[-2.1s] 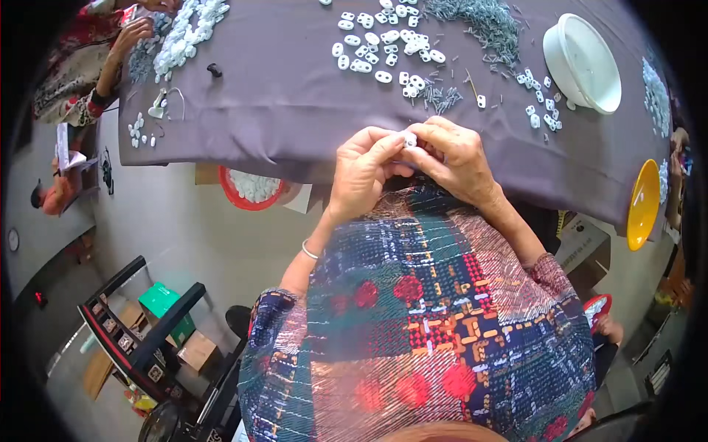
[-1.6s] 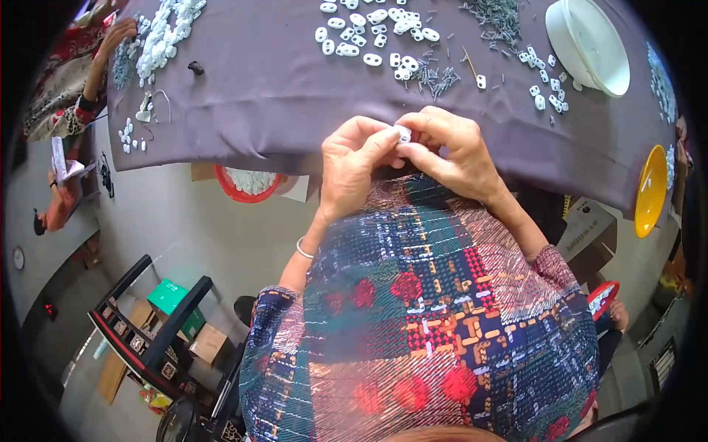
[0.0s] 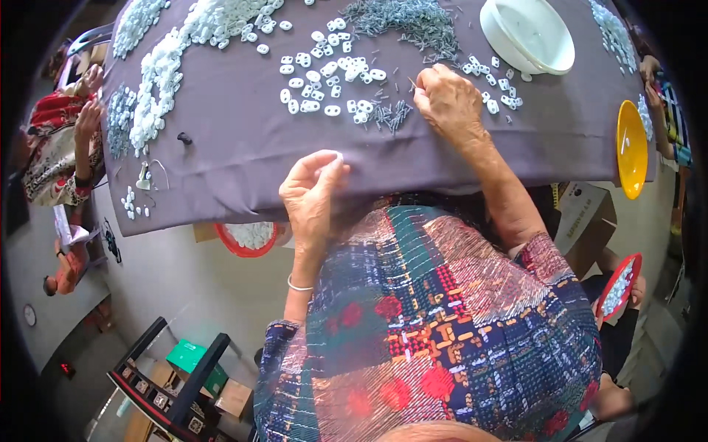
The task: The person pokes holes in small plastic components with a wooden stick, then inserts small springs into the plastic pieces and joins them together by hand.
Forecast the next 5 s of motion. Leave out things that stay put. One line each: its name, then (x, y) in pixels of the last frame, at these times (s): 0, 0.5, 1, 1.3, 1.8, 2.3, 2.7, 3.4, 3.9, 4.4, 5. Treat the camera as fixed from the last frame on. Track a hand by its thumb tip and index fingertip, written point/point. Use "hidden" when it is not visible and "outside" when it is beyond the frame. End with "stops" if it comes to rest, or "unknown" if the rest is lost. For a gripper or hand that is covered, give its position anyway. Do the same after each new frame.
small white plastic piece: (338, 157) (326, 158) (316, 160) (341, 154) (333, 139) (323, 146) (333, 152) (339, 155) (335, 152) (335, 150) (324, 150)
thin wooden stick: (415, 85) (418, 86) (413, 78) (401, 90) (375, 117) (343, 154) (348, 162) (350, 163) (344, 157) (343, 154) (390, 133)
left hand: (338, 163)/(332, 155) (323, 163)/(320, 155) (312, 162)/(311, 156) (337, 157)/(339, 150) (323, 145)/(328, 137) (311, 153)/(321, 143) (322, 160)/(328, 151) (326, 162)/(328, 154) (325, 159)/(328, 150) (332, 155)/(336, 146) (320, 152)/(320, 147)
right hand: (419, 90)/(425, 88) (425, 91)/(432, 89) (421, 83)/(429, 80) (442, 83)/(446, 81) (367, 128)/(364, 127) (356, 160)/(354, 152) (357, 168)/(362, 166) (355, 170)/(357, 165) (352, 168)/(347, 159) (351, 165)/(344, 156) (399, 141)/(397, 129)

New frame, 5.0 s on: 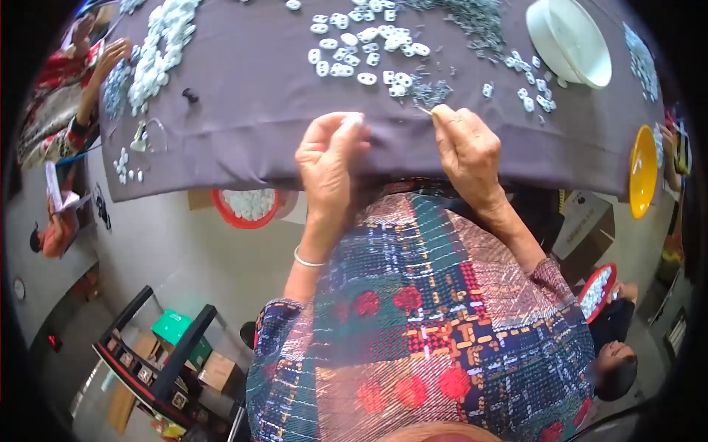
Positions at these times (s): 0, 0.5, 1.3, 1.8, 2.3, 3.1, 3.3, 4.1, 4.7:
small white plastic piece: (356, 118) (381, 130) (387, 142) (395, 147) (387, 148) (392, 147) (391, 148) (392, 155) (391, 157)
thin wooden stick: (429, 113) (433, 112) (466, 113) stops
left hand: (352, 120)/(352, 115) (378, 132)/(374, 118) (373, 143)/(380, 138) (372, 144)/(380, 145) (373, 141)/(381, 137) (374, 148)/(383, 144) (376, 146)/(385, 145) (380, 152)/(385, 155) (376, 155)/(383, 157)
right hand: (437, 122)/(438, 110) (440, 115)/(438, 101) (396, 144)/(396, 125) (397, 158)/(396, 134) (400, 155)/(390, 137) (398, 134)/(397, 138) (396, 137)/(394, 137) (394, 164)/(400, 151) (395, 165)/(396, 150)

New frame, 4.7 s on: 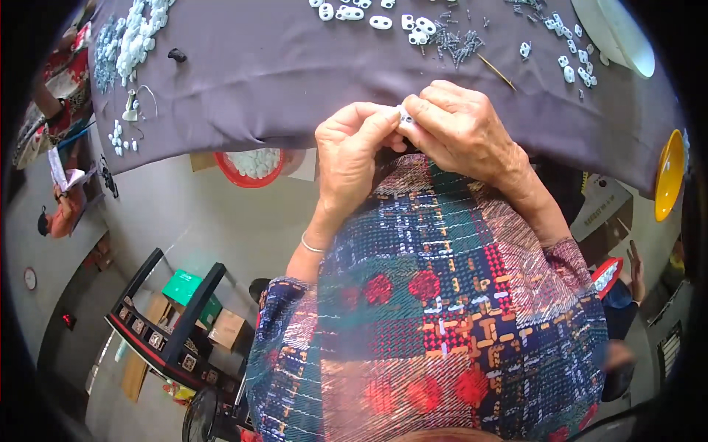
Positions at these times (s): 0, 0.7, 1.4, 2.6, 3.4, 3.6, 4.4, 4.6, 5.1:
small white plastic piece: (405, 115) (408, 112) (404, 107) (393, 92) (394, 94) (393, 94) (387, 92) stops
thin wooden stick: (496, 71) (496, 71) (496, 71) (415, 97) (406, 102) (405, 101) (398, 99) stops
left hand: (387, 112)/(395, 115) (391, 109)/(398, 113) (393, 105)/(406, 87) (380, 99)/(384, 87) (384, 98)/(391, 88) (388, 97)/(394, 89) unknown
right hand: (409, 124)/(411, 108) (412, 122)/(407, 97) (408, 114)/(402, 86) (427, 107)/(425, 93) (416, 106)/(412, 97) (416, 105)/(412, 96) (408, 103)/(406, 96) (411, 106)/(412, 101) (405, 110)/(402, 105)

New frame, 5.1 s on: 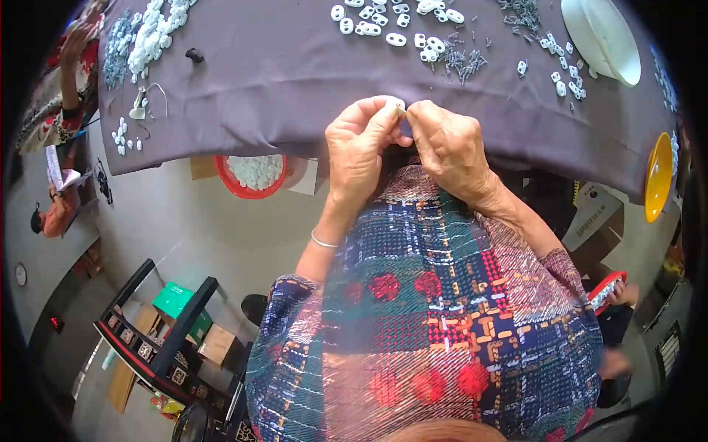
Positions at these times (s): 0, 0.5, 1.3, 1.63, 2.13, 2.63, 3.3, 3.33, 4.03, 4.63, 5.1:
thin wooden stick: (406, 112) (406, 112) (407, 107) (409, 101) (411, 108) (419, 106) (415, 109) (415, 108) (410, 107) stops
right hand: (415, 121)/(412, 116) (415, 120)/(412, 118) (413, 115)/(415, 114) (415, 105)/(411, 107) (419, 107)/(411, 126) (428, 110)/(424, 122) (421, 117)/(423, 120) (420, 117)/(423, 119) (414, 117)/(416, 115) stops

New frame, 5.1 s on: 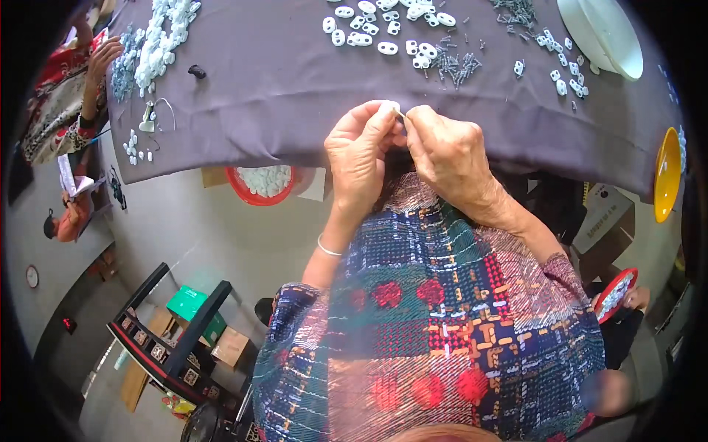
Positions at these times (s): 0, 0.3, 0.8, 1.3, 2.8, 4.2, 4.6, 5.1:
small white plastic piece: (393, 107) (393, 107) (396, 110) (396, 109) (409, 123) (395, 121) (400, 119) (393, 119)
thin wooden stick: (403, 116) (401, 115) (403, 117) (404, 114) (421, 99) (412, 129) (408, 127) (403, 132)
left hand: (385, 111)/(387, 102) (386, 113)/(388, 104) (388, 113)/(390, 105) (389, 111)/(392, 105) (386, 121)/(403, 117) (378, 122)/(381, 111) (381, 126)/(387, 111) (376, 125)/(387, 114)
right hand: (412, 129)/(417, 128) (410, 125)/(411, 124) (411, 127)/(411, 124) (412, 124)/(410, 120) (416, 109)/(409, 115) (426, 139)/(422, 130) (418, 139)/(418, 135) (414, 143)/(415, 136)

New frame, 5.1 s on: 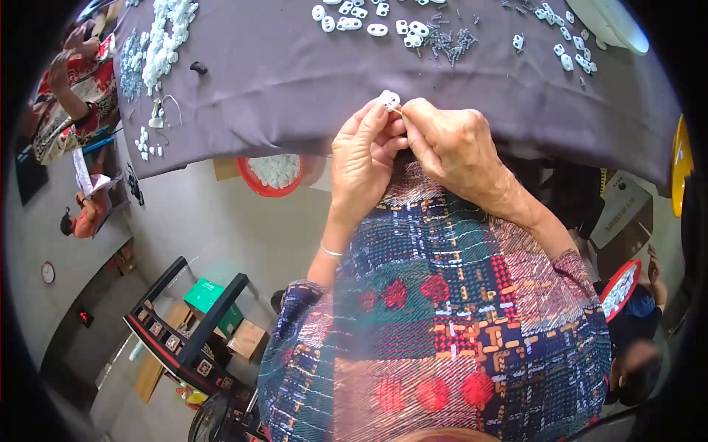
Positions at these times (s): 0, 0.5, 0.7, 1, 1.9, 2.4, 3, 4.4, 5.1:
thin wooden stick: (399, 113) (397, 107) (399, 109) (400, 110) (394, 106) stops
right hand: (411, 123)/(412, 116) (406, 121)/(407, 115) (410, 124)/(413, 120) (410, 124)/(415, 122) (407, 117)/(401, 108) (404, 118)/(395, 106) (401, 116)/(390, 98) (403, 117)/(394, 102) (409, 115)/(396, 105)

